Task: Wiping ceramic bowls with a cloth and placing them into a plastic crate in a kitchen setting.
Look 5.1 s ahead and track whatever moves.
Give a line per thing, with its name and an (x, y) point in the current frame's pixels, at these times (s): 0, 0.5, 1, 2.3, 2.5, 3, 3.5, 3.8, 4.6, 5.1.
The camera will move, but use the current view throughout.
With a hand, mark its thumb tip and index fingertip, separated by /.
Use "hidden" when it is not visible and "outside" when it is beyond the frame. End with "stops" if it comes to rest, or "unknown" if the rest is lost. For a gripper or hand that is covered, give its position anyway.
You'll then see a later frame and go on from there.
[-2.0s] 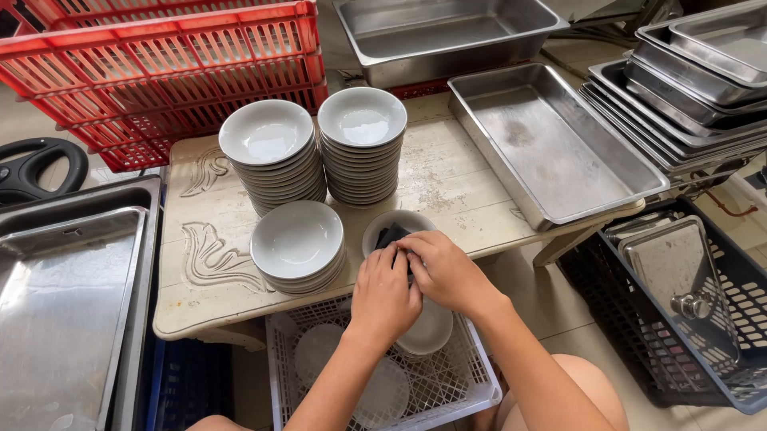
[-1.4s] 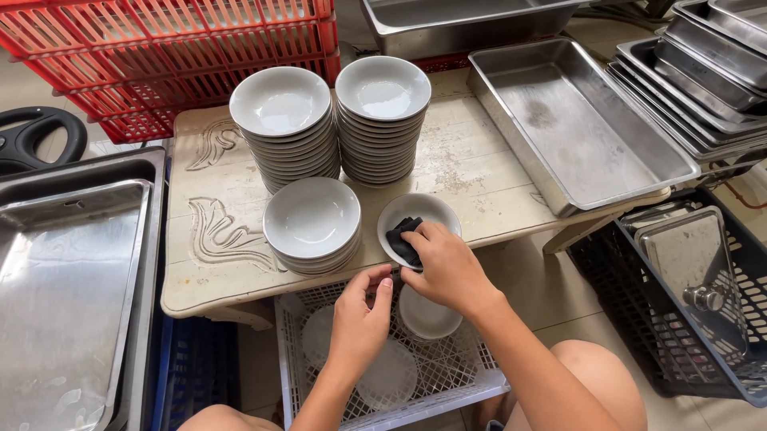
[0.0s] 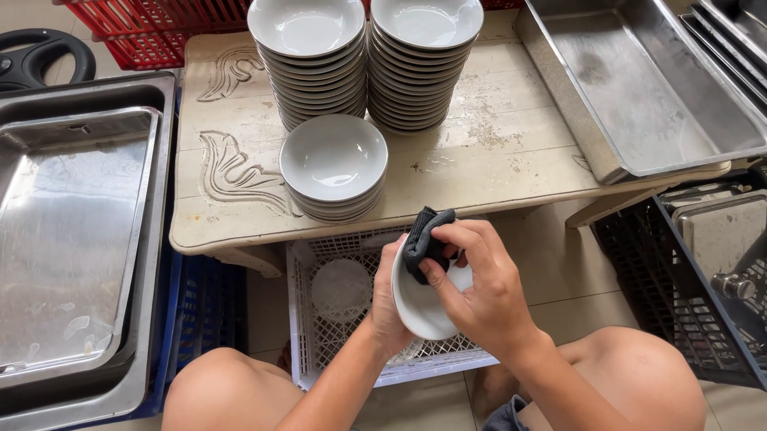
white ceramic bowl: (429, 289) (426, 273) (423, 272) (433, 273) (437, 276) (433, 275) (423, 270) (425, 270) (405, 259) (407, 262)
dark gray cloth: (428, 243) (442, 239) (444, 246) (426, 266) (428, 271) (430, 275) (447, 242) (410, 289) (423, 263) (436, 253)
left hand: (405, 231)/(447, 246) (394, 220)/(421, 265) (390, 230)/(439, 232) (396, 235)/(433, 251) (403, 237)/(438, 256) (395, 238)/(442, 241) (386, 234)/(434, 232) (386, 235)/(431, 259) (366, 228)/(415, 226) (369, 225)/(415, 221)
right hand: (428, 260)/(434, 234) (450, 249)/(449, 228) (456, 255)/(447, 235) (445, 286)/(427, 268) (441, 288)/(418, 287) (427, 290)/(417, 257) (446, 249)/(449, 226) (414, 295)/(403, 276) (431, 279)/(417, 260) (441, 261)/(435, 237)

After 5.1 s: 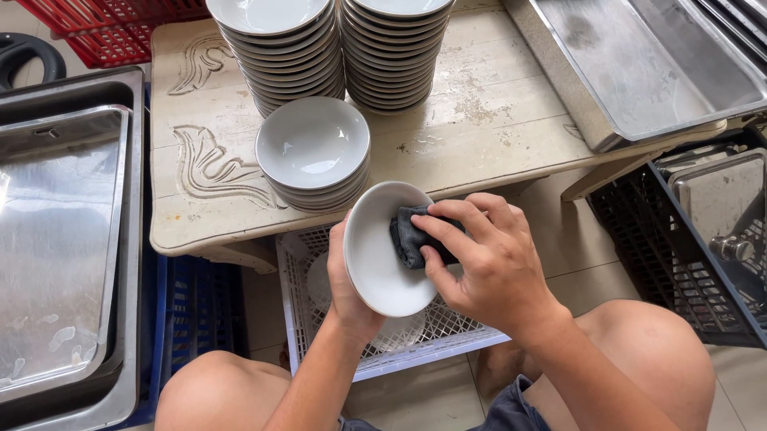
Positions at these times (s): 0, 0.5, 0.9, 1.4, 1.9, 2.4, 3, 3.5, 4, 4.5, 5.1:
white ceramic bowl: (392, 249) (389, 233) (432, 235) (431, 239) (426, 250) (420, 235) (418, 236) (407, 239) (417, 237) (420, 233) (440, 256)
dark gray cloth: (421, 237) (399, 278) (514, 228) (497, 199) (418, 250) (477, 223) (428, 253) (416, 257) (436, 253) (443, 254) (446, 217)
left hand: (348, 214)/(397, 206) (326, 217)/(398, 206) (345, 224)/(382, 223) (373, 233)/(398, 250) (389, 246)/(413, 253) (362, 233)/(391, 231) (362, 233)/(391, 236) (354, 237)/(382, 240) (371, 238)/(396, 247) (376, 236)/(399, 239) (412, 248)/(434, 261)
right hand: (426, 246)/(417, 220) (391, 311)/(390, 257) (505, 231)/(476, 208) (489, 214)/(491, 177) (411, 273)/(406, 251) (478, 240)/(481, 208) (428, 271)/(431, 254) (427, 277)/(412, 251) (431, 273)/(428, 247) (436, 273)/(431, 245) (441, 237)/(433, 209)

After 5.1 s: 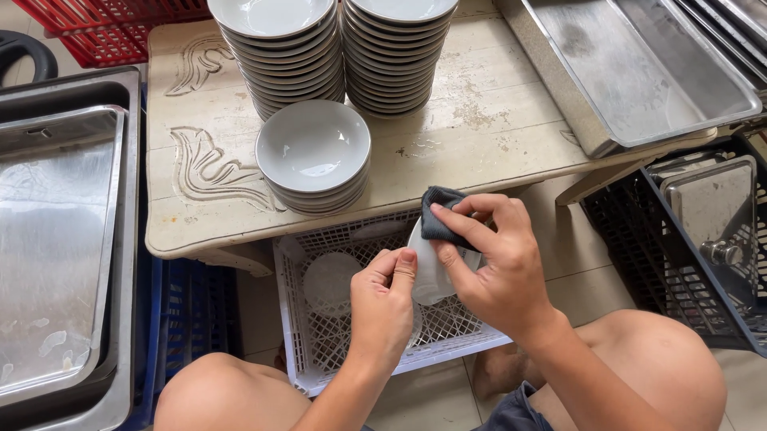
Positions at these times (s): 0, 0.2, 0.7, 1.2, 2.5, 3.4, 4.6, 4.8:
white ceramic bowl: (441, 256) (439, 244) (449, 236) (444, 230) (428, 242) (450, 244) stops
dark gray cloth: (448, 217) (428, 247) (490, 212) (438, 261) (425, 270) (475, 275) (473, 287) (470, 285)
left hand: (413, 248)/(434, 260) (394, 244)/(420, 247) (379, 237)/(400, 231) (373, 240)/(389, 235) (359, 234)/(409, 225) (398, 222)/(432, 245) (409, 249)/(409, 251) (414, 258)/(411, 249)
right hand: (442, 237)/(435, 209) (428, 276)/(412, 263) (499, 236)/(495, 203) (455, 291)/(434, 288) (438, 292)/(425, 278) (489, 280)/(478, 272) (467, 281)/(469, 291) (466, 275)/(468, 290)

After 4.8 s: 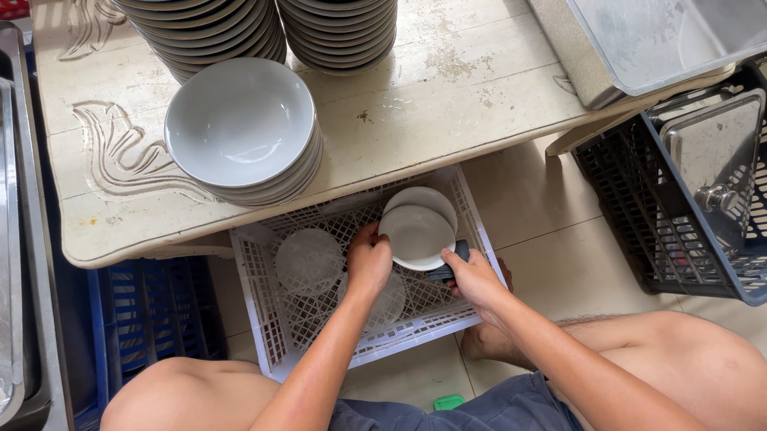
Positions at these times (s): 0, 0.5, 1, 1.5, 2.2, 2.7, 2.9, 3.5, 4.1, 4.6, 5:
dark gray cloth: (451, 262) (445, 273) (440, 270) (418, 276) (405, 224) (352, 242) (373, 243) (398, 220) (351, 219) (321, 222) (322, 212)
left hand: (386, 236)/(384, 225) (388, 241)/(379, 225) (397, 237)/(378, 226) (403, 226)/(374, 224) (395, 219)/(386, 191) (315, 218)/(309, 209) (314, 230)/(297, 205) (339, 251)/(309, 202) (338, 240)/(341, 225) (319, 231)/(312, 231) (290, 249)/(322, 212)
right hand: (445, 252)/(448, 266) (440, 254)/(441, 271) (440, 257)/(438, 271) (416, 265)/(416, 276) (404, 241)/(415, 205) (382, 266)/(393, 238) (409, 238)/(421, 219) (404, 189)/(407, 180) (377, 208)/(359, 183) (343, 223)/(338, 215) (343, 232)/(343, 191)

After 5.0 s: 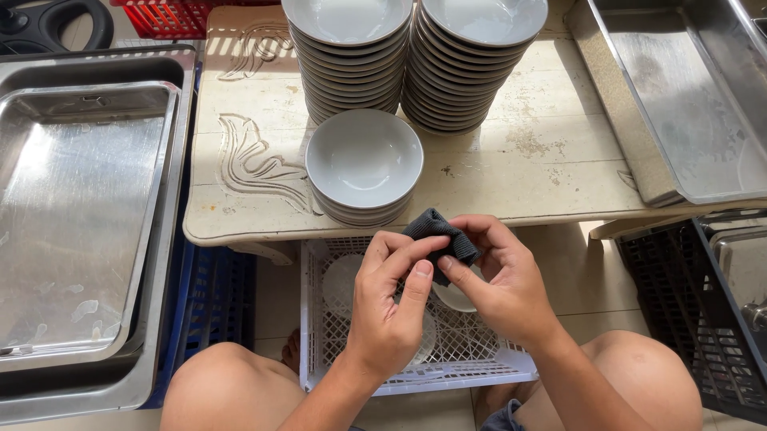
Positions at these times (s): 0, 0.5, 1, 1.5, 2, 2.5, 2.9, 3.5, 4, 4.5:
dark gray cloth: (439, 242) (445, 247) (444, 252) (436, 249) (462, 170) (433, 169) (432, 159) (436, 158) (442, 161) (446, 162)
white ceramic bowl: (364, 159) (364, 159) (364, 159) (364, 159) (364, 159) (365, 160) (362, 145) (365, 140) (374, 144) (378, 142)
left hand: (423, 265)/(445, 242) (432, 255)/(417, 218) (429, 271)/(431, 233) (401, 250)/(420, 231) (291, 173)/(284, 160) (307, 179)/(296, 157) (307, 171)/(292, 140) (308, 170)/(294, 139) (310, 166)/(302, 148) (308, 167)/(301, 149)
right hand: (444, 262)/(449, 229) (465, 233)/(464, 192) (445, 277)/(435, 240) (435, 261)/(434, 234) (450, 156)/(467, 157) (394, 164)/(406, 145) (402, 150)/(416, 123) (402, 155)/(421, 127) (410, 152)/(425, 133) (417, 150)/(432, 134)

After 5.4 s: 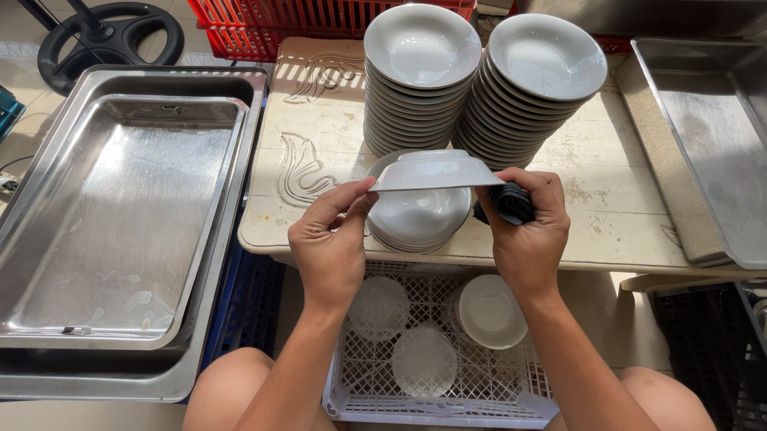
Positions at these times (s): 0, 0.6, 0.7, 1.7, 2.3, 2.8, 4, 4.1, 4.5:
dark gray cloth: (507, 204) (511, 206) (513, 205) (533, 232) (538, 336) (540, 316) (483, 338) (497, 313) (469, 372)
white ceramic bowl: (436, 174) (439, 178) (440, 179) (464, 199) (461, 312) (486, 341) (464, 323) (472, 330) (471, 323)
left hand: (374, 193)/(372, 178) (376, 193)/(373, 178) (377, 195)/(374, 180) (401, 221)/(394, 192) (398, 272)/(463, 263) (445, 287)/(494, 299) (426, 274)/(474, 282) (444, 274)/(488, 282) (432, 276)/(473, 295)
right hand: (478, 185)/(494, 175) (481, 187)/(497, 177) (484, 188)/(498, 176) (519, 207)/(529, 200) (509, 316)/(505, 308) (518, 314)/(541, 303) (489, 355)/(472, 325) (498, 321)/(495, 295) (470, 387)/(451, 353)

